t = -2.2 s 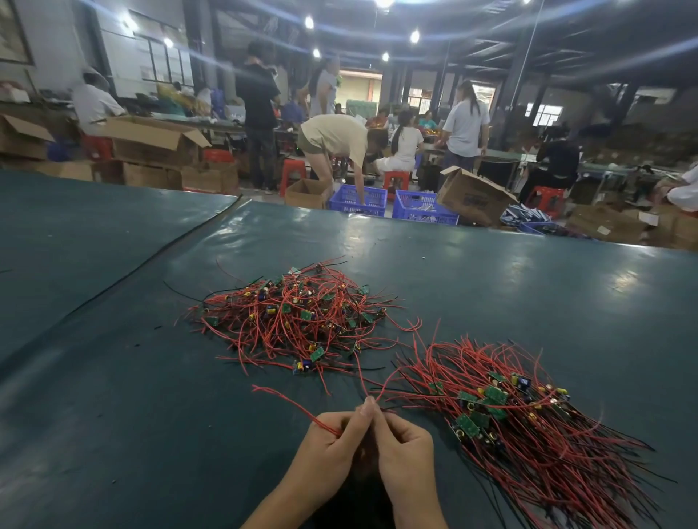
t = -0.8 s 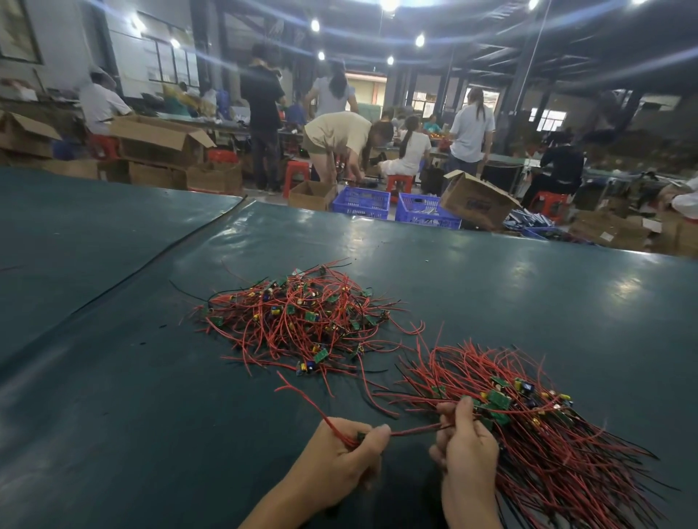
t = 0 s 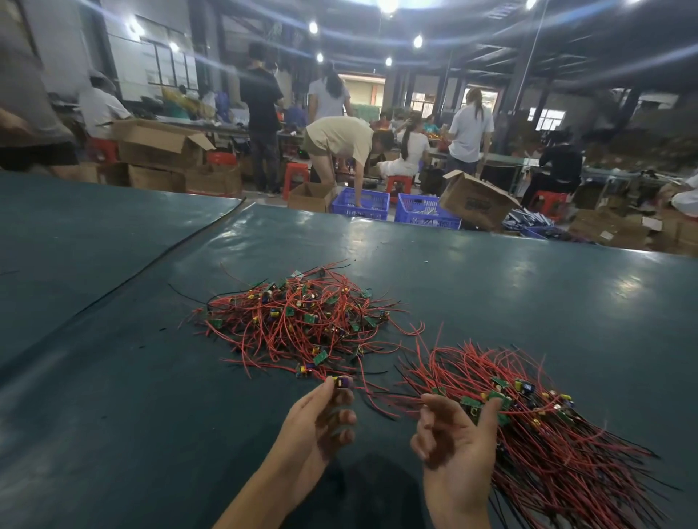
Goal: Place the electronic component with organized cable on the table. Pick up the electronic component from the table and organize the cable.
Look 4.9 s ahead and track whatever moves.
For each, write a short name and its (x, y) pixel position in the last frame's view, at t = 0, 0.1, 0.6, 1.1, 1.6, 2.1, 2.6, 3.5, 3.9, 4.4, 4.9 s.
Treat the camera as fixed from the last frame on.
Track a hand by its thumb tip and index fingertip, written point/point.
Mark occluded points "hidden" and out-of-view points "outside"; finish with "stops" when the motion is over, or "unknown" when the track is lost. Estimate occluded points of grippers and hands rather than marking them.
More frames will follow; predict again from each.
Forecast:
small circuit board with red and black wires: (341, 383) (339, 388) (350, 416) (367, 416) (373, 416) (342, 401) (373, 427) (418, 410) hidden hidden hidden
small circuit board with red and black wires: (320, 357) (320, 357) (320, 357) (320, 357) (320, 357) (320, 357) (320, 357) (320, 357) (320, 357) (334, 370) (368, 409)
left hand: (337, 381)/(357, 388) (337, 380)/(361, 400) (353, 420)/(363, 428) (382, 409)/(396, 445) (378, 406)/(384, 445) (345, 380)/(359, 421) (380, 405)/(380, 458) (363, 396)/(356, 436) (330, 388)/(324, 361) (345, 397)/(335, 387) (368, 417)/(354, 420)
right hand: (491, 398)/(416, 402) (439, 390)/(387, 404) (379, 403)/(362, 407) (393, 399)/(381, 413) (390, 397)/(363, 422) (472, 393)/(428, 412) (436, 394)/(396, 397) (440, 395)/(419, 443) (442, 390)/(427, 387) (431, 389)/(414, 388) (395, 393)/(371, 412)

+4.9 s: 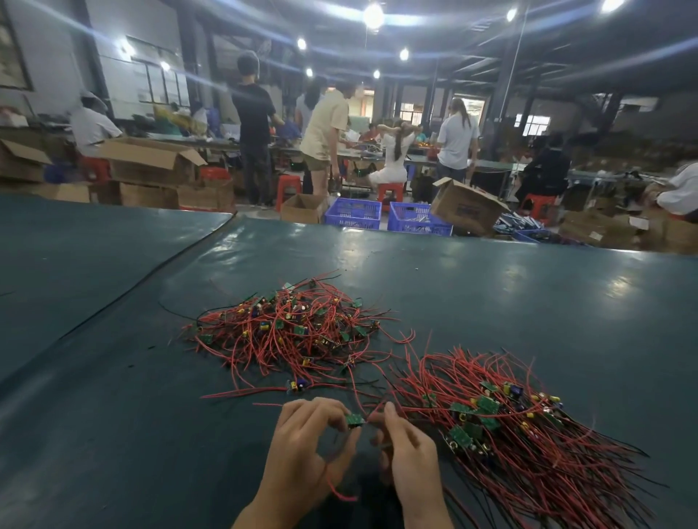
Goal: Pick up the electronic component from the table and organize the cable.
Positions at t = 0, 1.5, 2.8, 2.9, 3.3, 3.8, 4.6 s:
small circuit board with red and black wires: (354, 420) (358, 423) (328, 407) (327, 407) (347, 417) (352, 428) (347, 422)
left hand: (357, 428)/(343, 432) (349, 411)/(354, 424) (333, 398)/(341, 417) (333, 396)/(343, 416) (347, 410)/(361, 427) (367, 420)/(354, 449) (358, 414)/(356, 442)
right hand: (384, 403)/(361, 423) (373, 412)/(354, 414) (423, 393)/(397, 395) (425, 394)/(383, 390) (353, 419)/(344, 420) (376, 409)/(366, 418) (435, 395)/(419, 402)

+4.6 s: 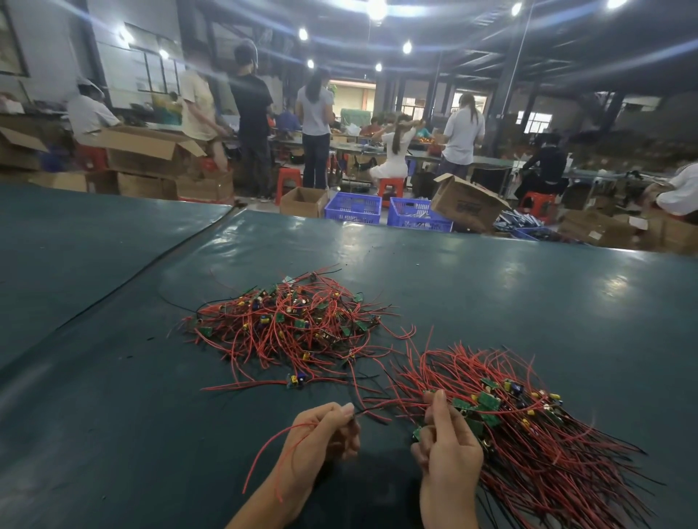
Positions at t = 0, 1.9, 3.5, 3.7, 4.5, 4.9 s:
small circuit board with red and black wires: (349, 416) hidden hidden hidden (362, 432) (352, 427)

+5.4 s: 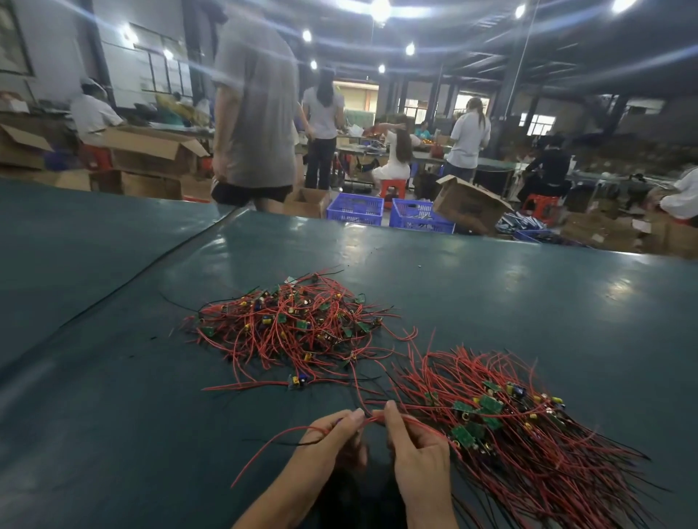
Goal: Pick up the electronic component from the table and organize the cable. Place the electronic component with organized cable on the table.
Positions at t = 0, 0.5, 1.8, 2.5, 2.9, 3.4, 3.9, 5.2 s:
small circuit board with red and black wires: (361, 421) (366, 421) (363, 432) (432, 406) (447, 414) (439, 431) hidden (436, 430)
small circuit board with red and black wires: (299, 380) (299, 380) (299, 380) (299, 380) (299, 380) (303, 380) (334, 397) (356, 419)
left hand: (366, 412)/(360, 446) (354, 403)/(374, 429) (374, 420)/(374, 472) (363, 421)/(372, 426) (316, 407)/(305, 375) (324, 406)/(315, 373) (333, 403)/(337, 389) (371, 417)/(377, 421)
right hand: (383, 402)/(370, 431) (414, 395)/(402, 439) (366, 413)/(337, 438) (413, 400)/(420, 387) (431, 411)/(449, 394) (418, 422)/(422, 403) (380, 411)/(373, 422) (369, 408)/(352, 436)

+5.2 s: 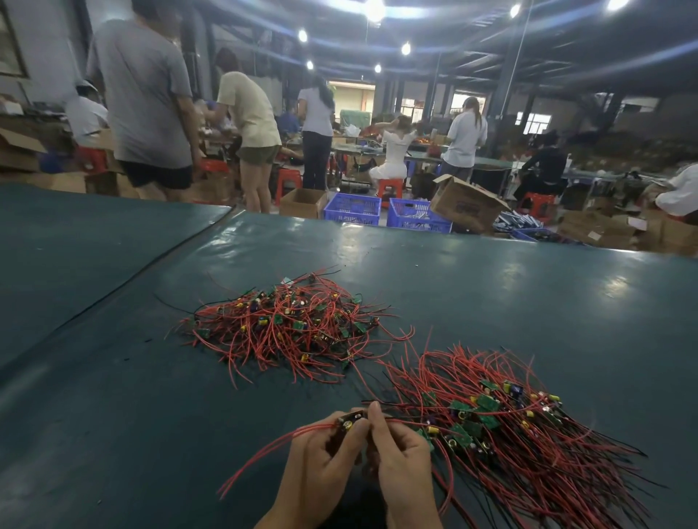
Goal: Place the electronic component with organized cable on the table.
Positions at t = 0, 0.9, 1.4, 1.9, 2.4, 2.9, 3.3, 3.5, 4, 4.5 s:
small circuit board with red and black wires: (351, 420) (352, 418) (358, 421) (358, 423) (351, 422) (324, 401) (313, 399) (350, 445) (358, 401) (335, 407)
left hand: (367, 418)/(374, 421) (346, 399)/(366, 434) (352, 406)/(365, 449) (353, 407)/(364, 441) (368, 418)/(369, 441) (337, 395)/(347, 422) (312, 377)/(324, 413) (359, 401)/(372, 449) (381, 455)/(379, 432) (350, 405)/(348, 452)
right hand: (366, 408)/(349, 438) (376, 403)/(359, 410) (386, 403)/(369, 408) (387, 403)/(371, 407) (363, 412)/(350, 428) (423, 398)/(404, 400) (443, 399)/(379, 406) (365, 409)/(338, 451) (373, 410)/(357, 415) (409, 400)/(398, 400)

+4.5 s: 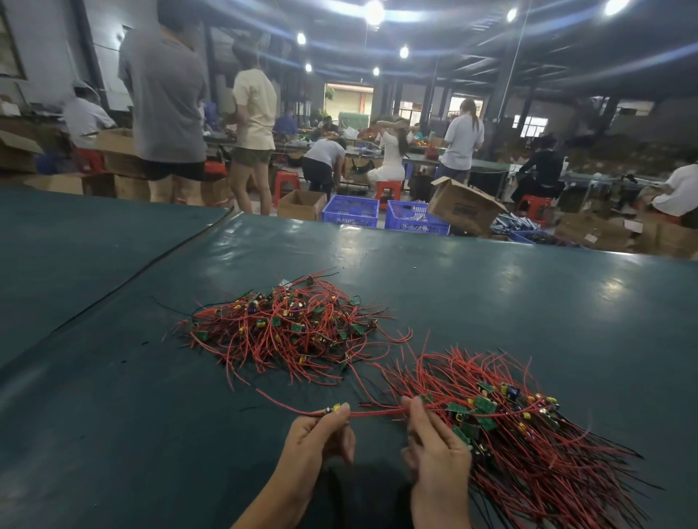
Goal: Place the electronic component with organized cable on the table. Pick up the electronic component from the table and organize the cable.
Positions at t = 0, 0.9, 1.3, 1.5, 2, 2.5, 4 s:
small circuit board with red and black wires: (334, 409) (333, 415) (360, 424) (395, 411) (420, 418) (418, 421) (427, 421)
left hand: (348, 407)/(346, 454) (355, 417)/(337, 460) (363, 408)/(357, 461) (336, 399)/(345, 434) (302, 408)/(286, 374) (296, 389)/(279, 359) (248, 393)/(238, 380)
right hand: (407, 402)/(396, 402) (414, 398)/(393, 407) (375, 405)/(368, 459) (416, 402)/(397, 442) (426, 409)/(406, 412) (419, 410)/(398, 415) (405, 406)/(386, 413)

